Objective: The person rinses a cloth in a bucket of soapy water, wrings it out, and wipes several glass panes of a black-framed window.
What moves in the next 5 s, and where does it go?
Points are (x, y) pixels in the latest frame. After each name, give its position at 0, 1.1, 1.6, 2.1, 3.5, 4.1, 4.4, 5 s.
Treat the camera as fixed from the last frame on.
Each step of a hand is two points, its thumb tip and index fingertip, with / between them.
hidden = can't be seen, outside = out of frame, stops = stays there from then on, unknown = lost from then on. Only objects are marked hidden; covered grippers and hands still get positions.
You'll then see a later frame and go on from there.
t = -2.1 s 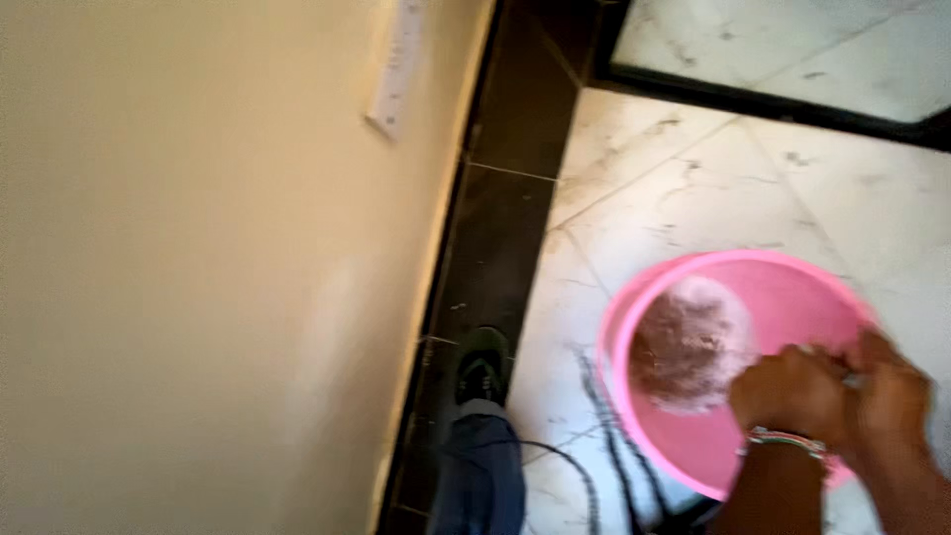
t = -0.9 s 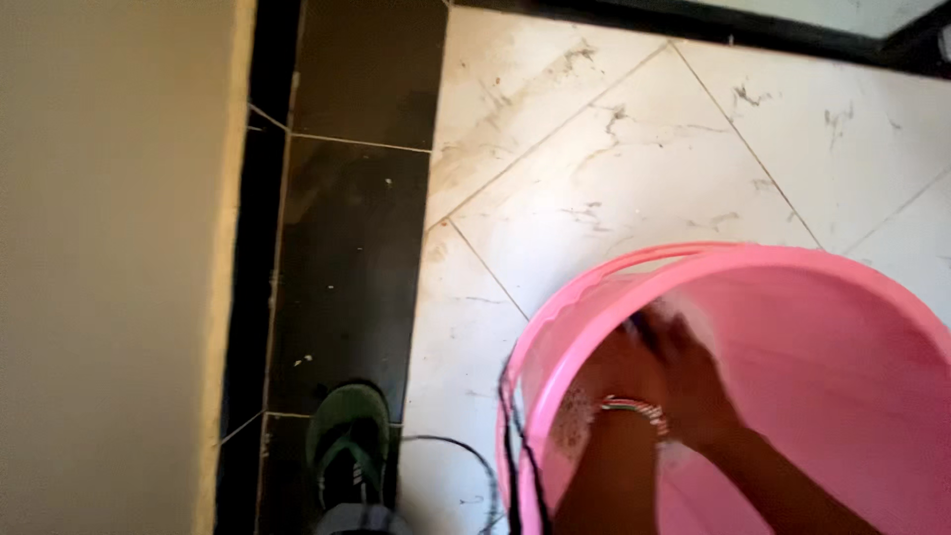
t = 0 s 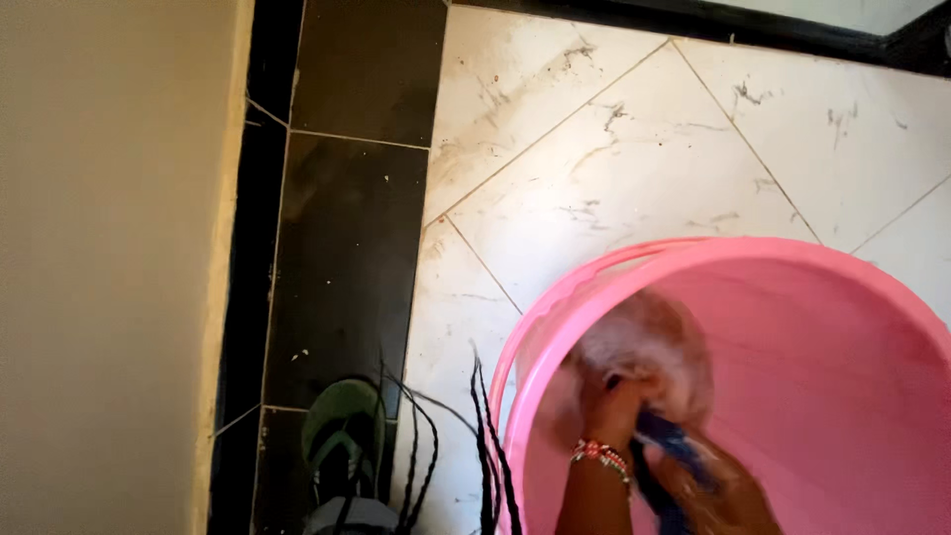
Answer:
navy cloth with white trim: (664, 443) (613, 379) (635, 440) (660, 513) hidden (601, 425) (682, 488) (718, 478)
left hand: (643, 363)/(644, 367) (593, 395)/(575, 360) (587, 395)/(568, 382) (642, 403)/(665, 412) (587, 374)/(569, 358) (587, 376)/(566, 383) (627, 382)/(639, 406) (725, 453)/(746, 468)
right hand: (653, 451)/(642, 421) (605, 379)/(623, 307) (602, 385)/(622, 360) (688, 467)/(687, 450) (595, 425)/(580, 379) (581, 440)/(581, 384) outside/(682, 479) (807, 424)/(648, 397)

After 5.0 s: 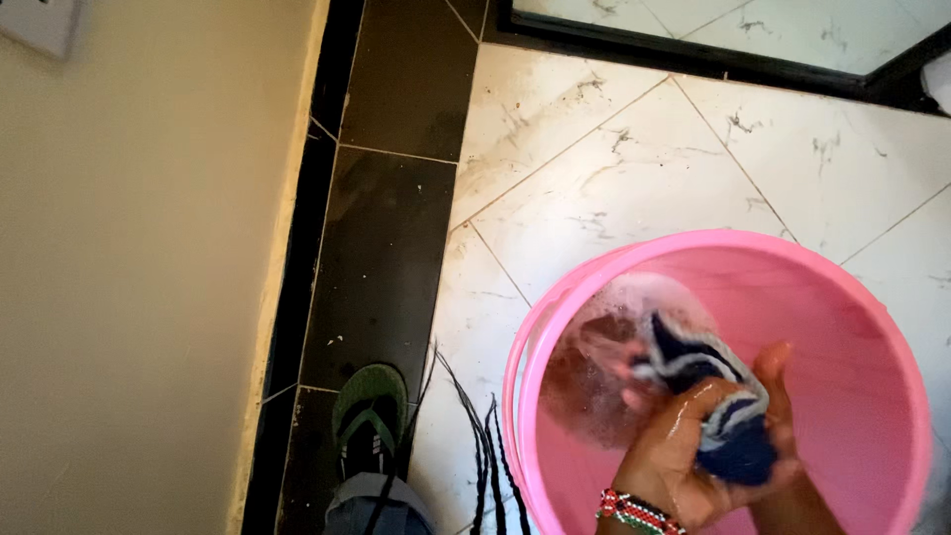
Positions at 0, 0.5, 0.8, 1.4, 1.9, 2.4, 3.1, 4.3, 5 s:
navy cloth with white trim: (716, 401) (732, 424) (713, 416) (721, 362) (696, 381) (692, 460) (675, 462) (689, 358) (854, 386)
pink plastic bucket: (716, 404) (716, 404) (716, 404) (716, 404) (716, 404) (716, 404) (716, 404) (797, 413) outside
left hand: (723, 381)/(740, 393) (780, 454)/(769, 444) (753, 453)/(730, 404) (745, 405)/(718, 415) (751, 442)/(661, 380) (681, 485)/(677, 418) (686, 485)/(644, 420) (704, 352)/(640, 301) (934, 381)/(868, 352)
right hand: (790, 356)/(662, 341) (705, 376)/(671, 312) (683, 370)/(682, 356) (690, 294)/(709, 349) (727, 329)/(690, 329) (693, 452)/(686, 464) (673, 488)/(676, 421) (763, 328)/(783, 322) (915, 317)/(834, 331)

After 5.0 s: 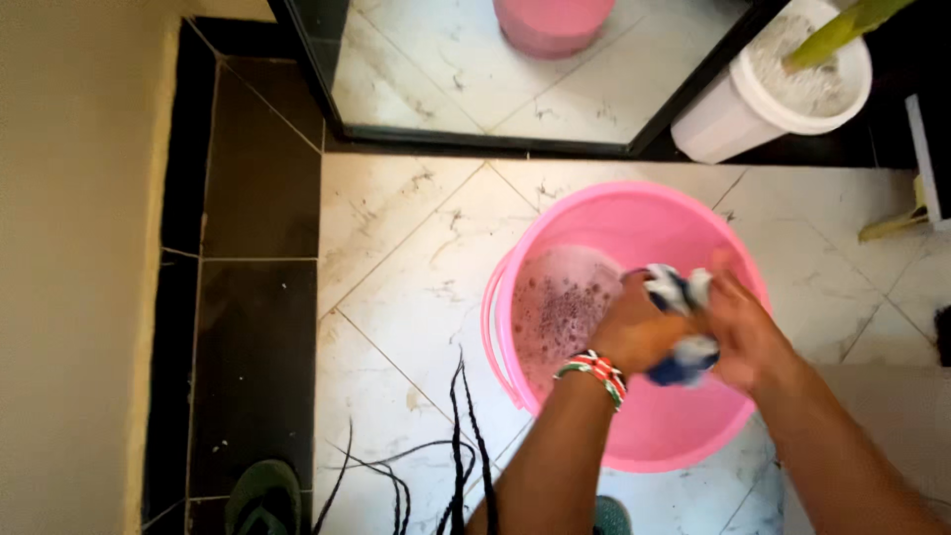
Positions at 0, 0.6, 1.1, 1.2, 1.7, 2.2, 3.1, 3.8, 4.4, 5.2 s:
navy cloth with white trim: (679, 327) (886, 371) hidden hidden hidden hidden hidden hidden hidden hidden
left hand: (710, 307)/(677, 295) (702, 310)/(711, 285) unknown
right hand: (719, 260)/(671, 284) outside unknown

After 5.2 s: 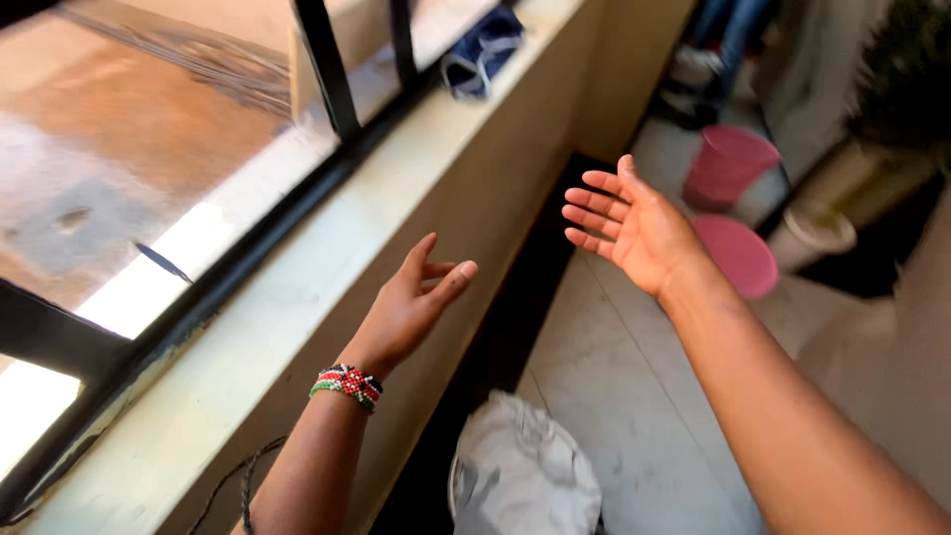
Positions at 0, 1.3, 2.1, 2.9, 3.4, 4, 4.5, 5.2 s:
bucket covered with white cloth: (523, 473) (523, 473) (583, 434) (588, 401) (605, 396) (605, 370) (600, 345) (600, 345)
left hand: (467, 270)/(424, 238) (547, 351)/(508, 364) (541, 325)/(511, 351) (533, 317)/(524, 340) (553, 325)/(545, 341) (549, 321)/(534, 334) (536, 291)/(532, 299) (517, 203)/(545, 215)
right hand: (629, 160)/(590, 180) (699, 363)/(679, 389) (680, 360)/(662, 380) (668, 362)/(663, 382) (677, 372)/(673, 396) (670, 355)/(662, 373) (685, 313)/(678, 324) (814, 224)/(734, 227)

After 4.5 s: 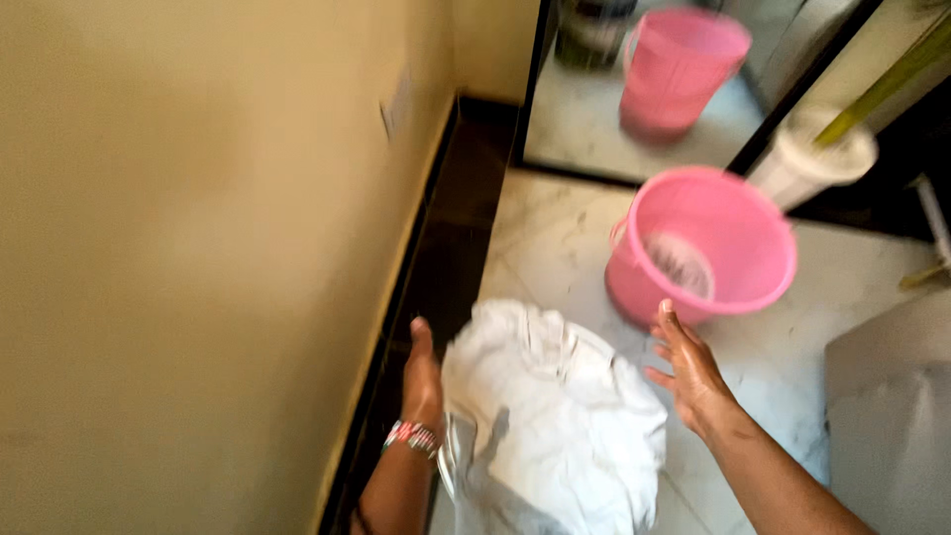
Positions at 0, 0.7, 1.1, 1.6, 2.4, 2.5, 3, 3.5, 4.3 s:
left hand: (419, 324)/(429, 325) (174, 212)/(330, 210) outside/(205, 114) outside (25, 170)/(251, 137) (62, 151)/(259, 126) (117, 79)/(268, 75) (99, 108)/(233, 88) outside/(113, 40)
right hand: (667, 309)/(657, 316) outside/(757, 151) unknown

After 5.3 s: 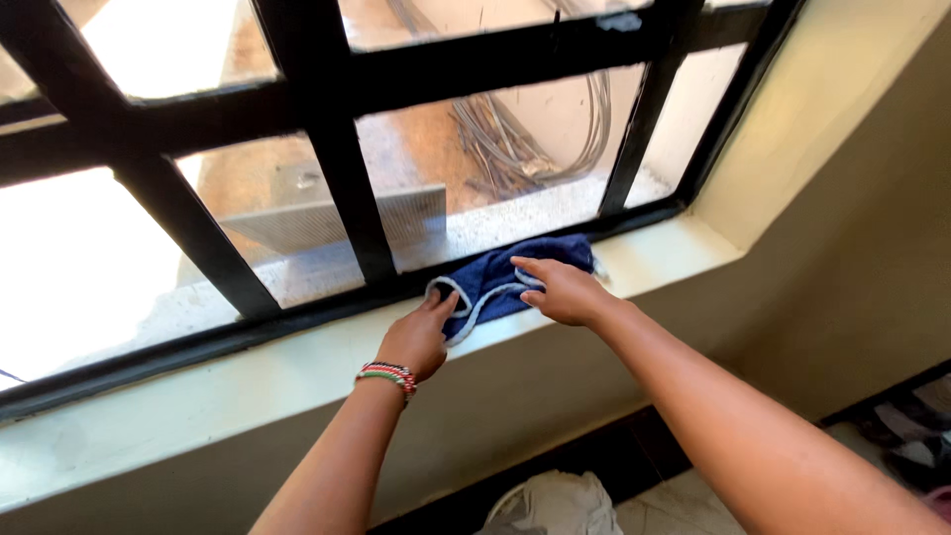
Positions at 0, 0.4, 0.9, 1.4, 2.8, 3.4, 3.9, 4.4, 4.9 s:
navy cloth with white trim: (505, 279) (489, 286) (482, 283) (487, 289) (484, 46) (499, 169) (544, 120) stops
left hand: (437, 334)/(455, 291) (436, 310)/(450, 302) (435, 313)/(441, 303) (443, 308)/(435, 309) (377, 27)/(374, 34) (442, 214)/(448, 205) outside outside outside
right hand: (525, 297)/(517, 258) (515, 299)/(498, 279) (515, 295)/(497, 280) (509, 286)/(504, 260) (522, 3)/outside (540, 174)/(548, 164) outside unknown

